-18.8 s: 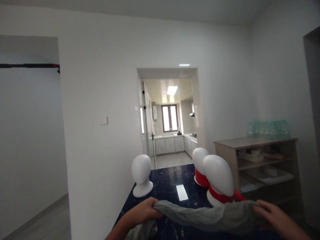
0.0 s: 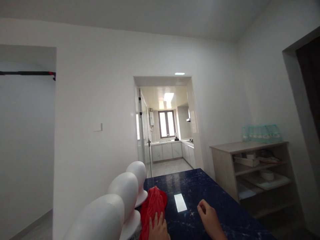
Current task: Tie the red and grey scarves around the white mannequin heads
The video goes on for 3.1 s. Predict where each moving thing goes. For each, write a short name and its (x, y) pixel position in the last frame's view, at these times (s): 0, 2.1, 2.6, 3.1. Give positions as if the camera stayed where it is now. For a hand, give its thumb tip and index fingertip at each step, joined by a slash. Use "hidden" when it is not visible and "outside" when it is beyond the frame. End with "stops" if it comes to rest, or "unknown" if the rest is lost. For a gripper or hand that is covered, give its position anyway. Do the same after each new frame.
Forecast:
white mannequin head: (98, 221) (98, 221) (148, 208) (192, 197)
red scarf: (154, 210) (148, 223) stops
right hand: (198, 206)/(199, 211) (200, 210)/(198, 209) (175, 239)/(171, 226) (187, 220)/(194, 206)

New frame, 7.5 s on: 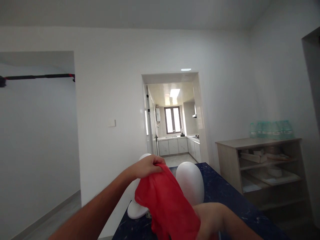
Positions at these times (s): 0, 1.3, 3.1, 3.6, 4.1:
red scarf: (165, 203) (184, 165) (169, 188) (171, 199) (174, 205)
left hand: (162, 171)/(164, 174) (175, 137)/(178, 130) (164, 188)/(162, 184) (169, 203)/(163, 195) (179, 212)/(176, 200)
right hand: outside/(179, 239) (201, 196)/(186, 201) (206, 199)/(203, 190) (204, 203)/(205, 193) (204, 205)/(204, 193)

